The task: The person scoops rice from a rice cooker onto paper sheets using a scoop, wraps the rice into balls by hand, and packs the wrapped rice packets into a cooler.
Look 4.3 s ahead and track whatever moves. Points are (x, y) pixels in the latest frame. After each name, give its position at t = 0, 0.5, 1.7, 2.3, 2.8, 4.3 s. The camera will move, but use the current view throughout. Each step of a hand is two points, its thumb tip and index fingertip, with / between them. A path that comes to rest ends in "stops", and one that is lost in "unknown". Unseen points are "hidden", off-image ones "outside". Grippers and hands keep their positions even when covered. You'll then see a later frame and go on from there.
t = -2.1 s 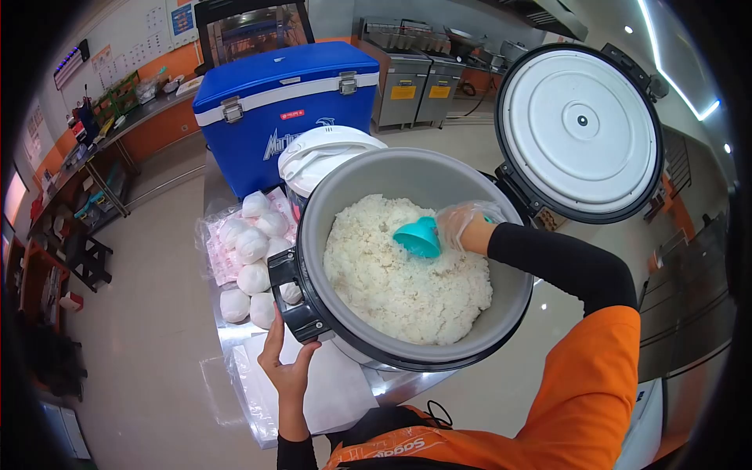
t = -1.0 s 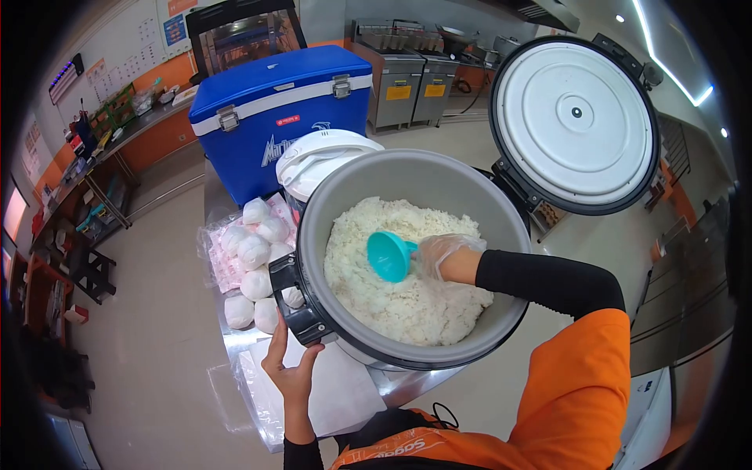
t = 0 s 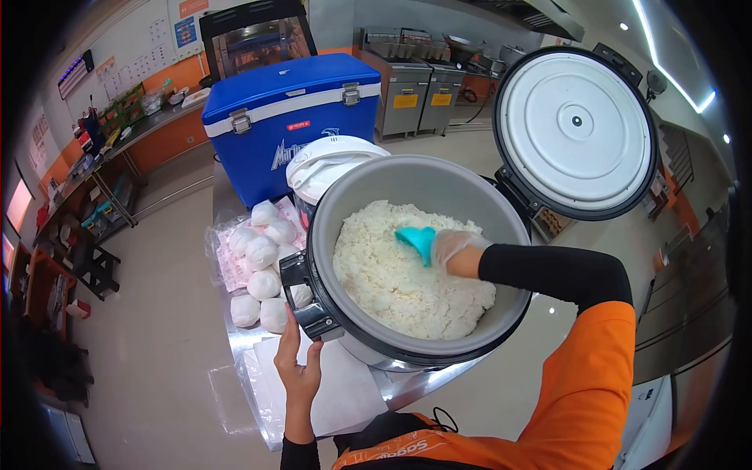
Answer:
teal rice scoop: (417, 242) (369, 280) (384, 258) (384, 283) stops
right hand: (437, 254)/(438, 256) (406, 303)/(408, 300) (410, 257)/(417, 253) (425, 305)/(424, 301) (430, 303)/(441, 303) (417, 302)/(430, 310)

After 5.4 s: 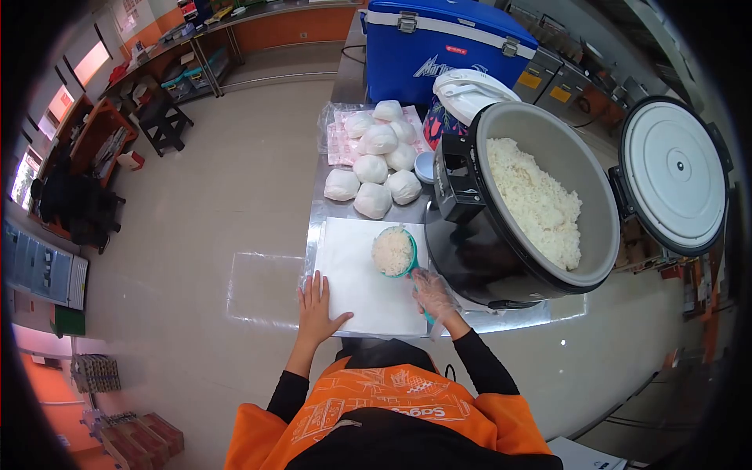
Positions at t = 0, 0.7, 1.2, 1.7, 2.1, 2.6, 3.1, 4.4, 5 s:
teal rice scoop: (399, 255) (375, 269) (374, 268) (373, 274) (373, 275) (548, 200) (530, 226) stops
molded portion of rice: (391, 250) hidden hidden hidden hidden (370, 273) (370, 273) (370, 273) hidden
left hand: (351, 316)/(322, 278) (357, 327)/(357, 309) (341, 270)/(342, 252) unknown
right hand: (413, 269)/(409, 278) (381, 282)/(389, 257) (383, 278)/(390, 256) (381, 283)/(385, 259) (385, 286)/(389, 259) (562, 215)/(573, 190) (488, 269)/(501, 231) (389, 265)/(395, 265) (366, 297)/(362, 279)

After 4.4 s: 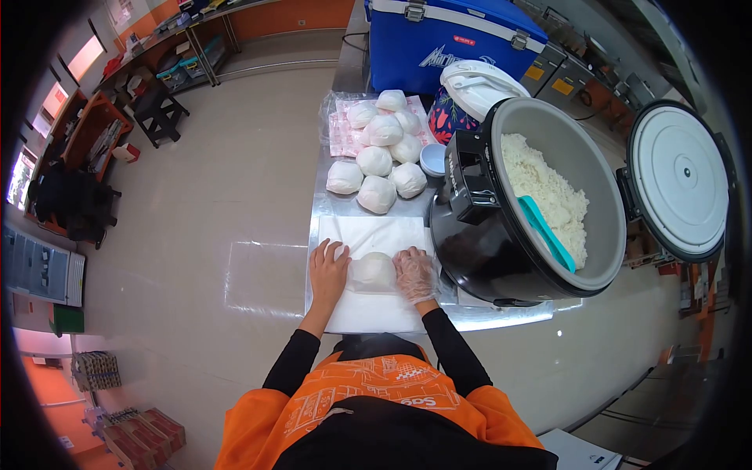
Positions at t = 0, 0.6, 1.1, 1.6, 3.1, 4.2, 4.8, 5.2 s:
white paper rice wrapper: (374, 266) (369, 261) (365, 279) (377, 291) (372, 274) (373, 284) (373, 287) (390, 268)
molded portion of rice: (374, 269) hidden hidden hidden (372, 275) (373, 285) (373, 287) (391, 269)
left hand: (348, 261)/(347, 249) (357, 243)/(365, 226) (376, 258)/(376, 257) (371, 283)/(376, 276) (349, 278)/(347, 263) (346, 300)/(346, 288) (353, 291)/(354, 277) (354, 269)/(375, 246)
right hand: (395, 261)/(401, 260) (373, 295)/(368, 277) (378, 284)/(377, 271) (392, 293)/(398, 285) (399, 270)/(398, 260) (403, 287)/(399, 284) (395, 281)/(389, 270) (417, 270)/(407, 252)

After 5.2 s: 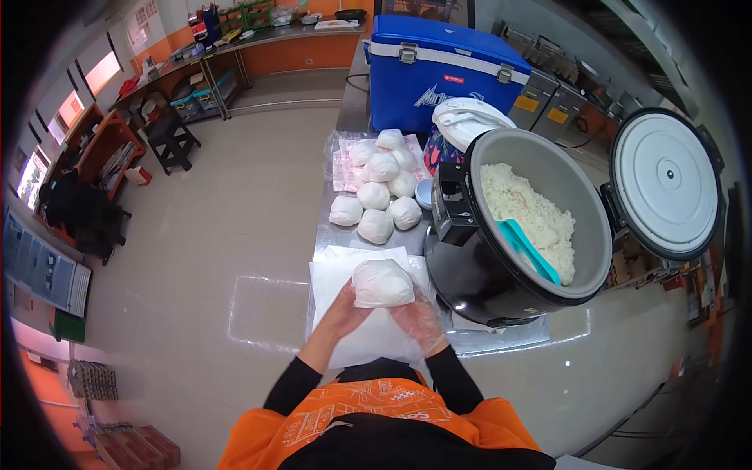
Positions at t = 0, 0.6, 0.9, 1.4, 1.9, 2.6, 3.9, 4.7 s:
teal rice scoop: (523, 247) (523, 247) (523, 247) (523, 247) (504, 242) (504, 216) (502, 228) (481, 238)
white paper rice wrapper: (382, 284) (376, 312) (378, 308) (371, 244) (392, 192) (394, 200) stops
molded portion of rice: (382, 284) (376, 312) (378, 308) (371, 244) (392, 192) (394, 200) stops
left hand: (349, 285)/(370, 268) (358, 314)/(360, 298) (359, 311)/(360, 297) (370, 239)/(362, 235) (409, 192)/(387, 173) (454, 297)/(436, 250) (474, 294)/(454, 244) (482, 299)/(453, 248)
right hand: (407, 288)/(398, 272) (399, 294)/(378, 292) (395, 294)/(390, 288) (456, 281)/(467, 249) (515, 264)/(526, 246) (525, 230)/(526, 214) (522, 238)/(523, 248) (509, 259)/(509, 243)

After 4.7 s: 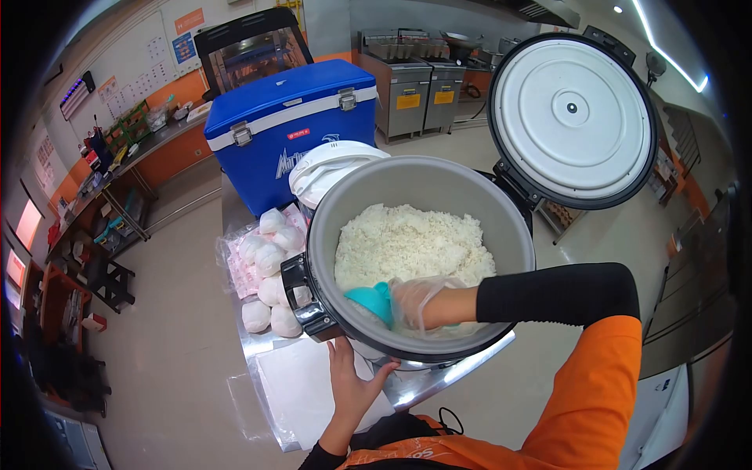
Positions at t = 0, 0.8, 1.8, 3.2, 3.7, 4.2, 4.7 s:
teal rice scoop: (372, 302) (395, 274) (310, 382) (413, 308) stops
molded portion of rice: hidden (378, 277) hidden (309, 381) stops
left hand: (395, 368)/(342, 333) (374, 370)/(327, 337) (319, 420)/(273, 393) (323, 426)/(315, 421) (281, 398)/(279, 394) (286, 383)/(271, 376) (291, 406)/(289, 402)
right hand: (408, 314)/(403, 295) (415, 291)/(422, 303) (325, 401)/(315, 377) (388, 345)/(401, 322) (332, 384)/(338, 380) (324, 363)/(330, 360) (341, 373)/(348, 372)

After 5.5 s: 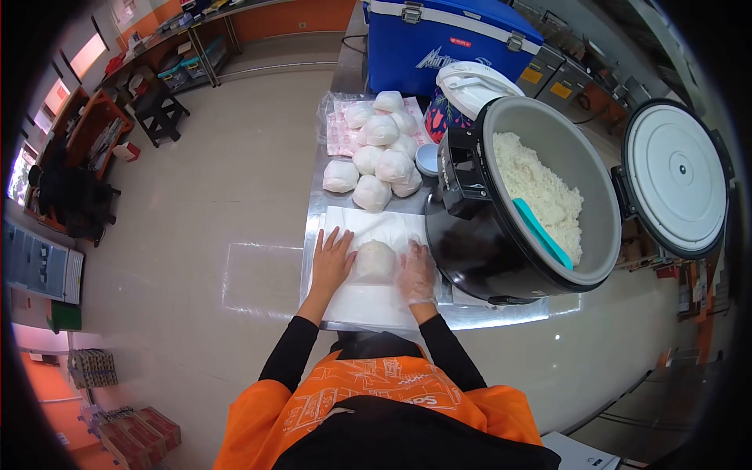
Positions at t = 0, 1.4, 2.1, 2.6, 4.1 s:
white paper rice wrapper: (374, 254) (371, 278) (372, 269) (370, 265) (376, 274)
left hand: (352, 254)/(353, 235) (370, 263)/(369, 261) (360, 273)/(360, 256) (347, 267)/(346, 249) (355, 277)/(354, 262)
right hand: (400, 256)/(408, 247) (379, 269)/(394, 258) (390, 262)/(388, 252) (399, 262)/(397, 251) (401, 272)/(397, 260)

